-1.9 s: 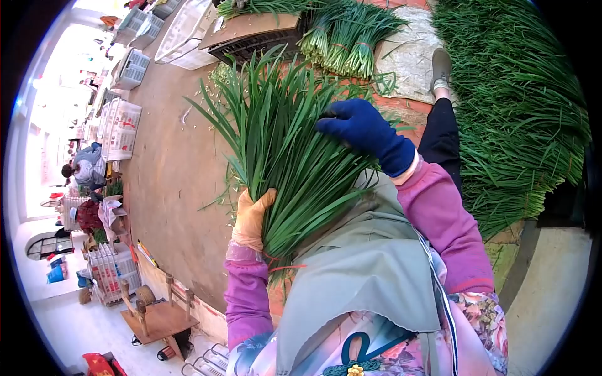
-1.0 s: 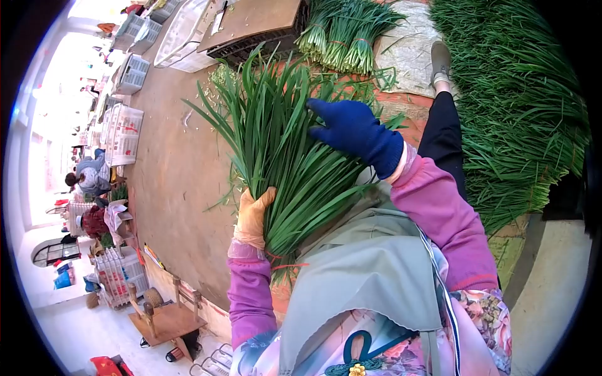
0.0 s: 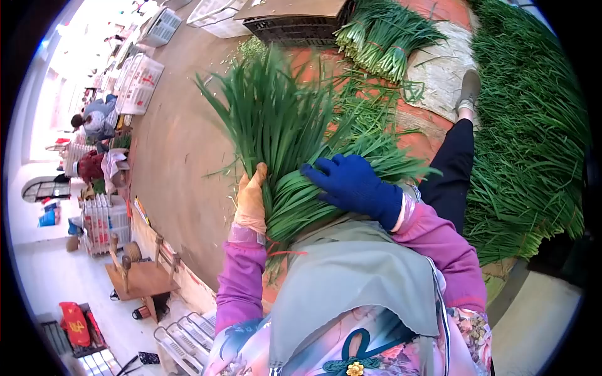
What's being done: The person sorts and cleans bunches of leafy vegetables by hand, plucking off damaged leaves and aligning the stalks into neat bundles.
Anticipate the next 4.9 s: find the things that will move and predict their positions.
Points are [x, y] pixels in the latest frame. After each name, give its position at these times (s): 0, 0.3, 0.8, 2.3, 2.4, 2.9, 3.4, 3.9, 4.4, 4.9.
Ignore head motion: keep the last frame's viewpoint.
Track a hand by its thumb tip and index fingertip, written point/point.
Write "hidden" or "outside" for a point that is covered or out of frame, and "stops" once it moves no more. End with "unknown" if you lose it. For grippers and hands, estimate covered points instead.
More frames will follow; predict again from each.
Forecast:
tied bunch of green chives: [287, 164] [292, 165] [298, 164] [309, 162] [305, 161] [300, 169] [298, 179] [309, 190] [314, 188] [317, 186]
single green chive leaf: hidden hidden hidden [300, 305] [306, 351] hidden hidden hidden hidden hidden
left hand: [258, 162]/[265, 161] [268, 170]/[271, 163] [278, 159]/[279, 157] [289, 150]/[290, 148] [285, 148]/[285, 147] [275, 163]/[277, 159] [272, 194]/[275, 186] [276, 210]/[280, 194] [281, 214]/[283, 193] [283, 212]/[285, 195]
right hand: [324, 200]/[305, 172] [332, 195]/[313, 170] [336, 133]/[330, 121] [295, 279]/[288, 271] [299, 317]/[287, 312] [378, 183]/[375, 163] [355, 152]/[351, 158] [360, 93]/[342, 57] [403, 68]/[389, 81] [365, 97]/[328, 76]

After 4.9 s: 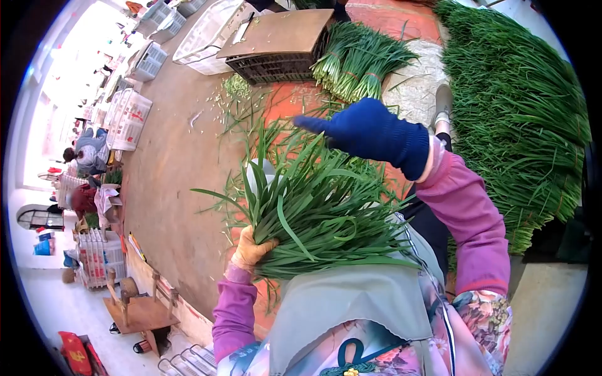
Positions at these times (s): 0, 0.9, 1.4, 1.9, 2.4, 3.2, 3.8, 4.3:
tied bunch of green chives: [303, 218] [305, 218] [308, 215] [303, 216] [297, 201] [304, 203] [292, 211] [300, 209]
left hand: [274, 244]/[275, 228] [277, 242]/[277, 227] [283, 235]/[283, 224] [277, 224]/[278, 218] [270, 198]/[277, 199] [276, 199]/[282, 198] [257, 209]/[267, 208] [262, 208]/[270, 205]
right hand: [336, 136]/[302, 122] [410, 88]/[395, 100] [349, 144]/[326, 121] [328, 160]/[321, 160] [306, 230]/[296, 225] [369, 140]/[375, 136] [330, 225]/[314, 221] [383, 121]/[373, 108]

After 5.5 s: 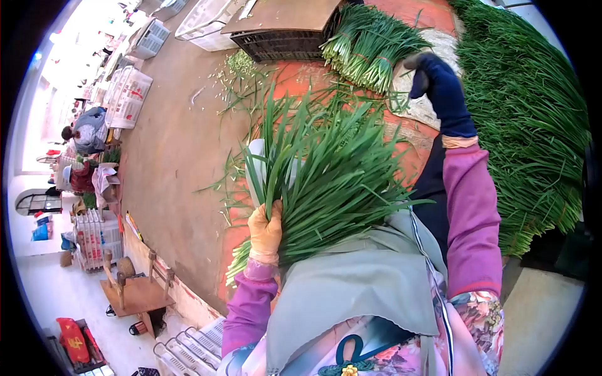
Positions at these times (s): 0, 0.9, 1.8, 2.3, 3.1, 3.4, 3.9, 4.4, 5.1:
tied bunch of green chives: [312, 196] [317, 199] [308, 203] [264, 193] [267, 184] [277, 184] [276, 179] [282, 181] [288, 182]
left hand: [277, 203]/[282, 202] [285, 193]/[286, 194] [288, 249]/[255, 211] [251, 225]/[248, 196] [251, 182]/[254, 179] [246, 180]/[249, 182] [252, 184]/[258, 181] [258, 186]/[260, 180] [260, 186]/[263, 178]
right hand: [420, 60]/[402, 65] [371, 141]/[372, 133] [363, 186]/[364, 165] [404, 173]/[411, 153] [300, 205]/[278, 196] [311, 219]/[290, 206] [316, 227]/[293, 205] [322, 178]/[326, 170] [327, 73]/[318, 78]

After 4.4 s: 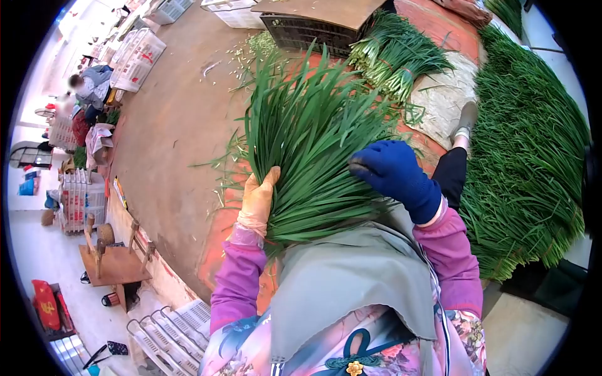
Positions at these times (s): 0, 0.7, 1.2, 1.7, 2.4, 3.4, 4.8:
tied bunch of green chives: [303, 169] [309, 171] [312, 171] [311, 169] [305, 169] [324, 174] [296, 166]
left hand: [277, 169]/[279, 163] [279, 170]/[283, 162] [282, 176]/[283, 164] [278, 174]/[281, 165] [265, 171]/[271, 167] [312, 207]/[273, 150] [271, 150]/[275, 144]
right hand: [353, 172]/[358, 165] [381, 72]/[369, 75] [331, 89]/[323, 79] [388, 73]/[386, 31] [435, 49]/[418, 48] [455, 100]/[447, 88] [305, 172]/[293, 129]

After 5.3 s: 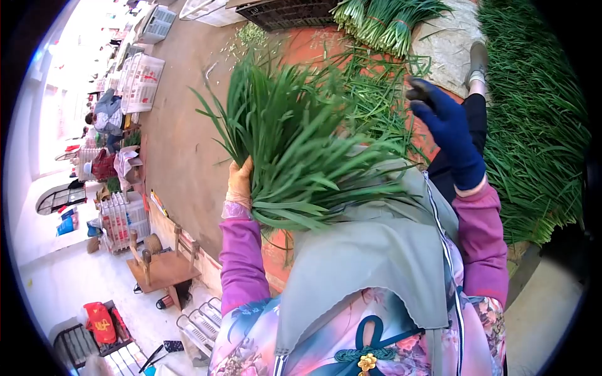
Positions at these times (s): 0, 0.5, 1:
tied bunch of green chives: [284, 158] [281, 163] [272, 142]
right hand: [408, 109]/[406, 85] [376, 199]/[373, 176] [313, 209]/[302, 165]

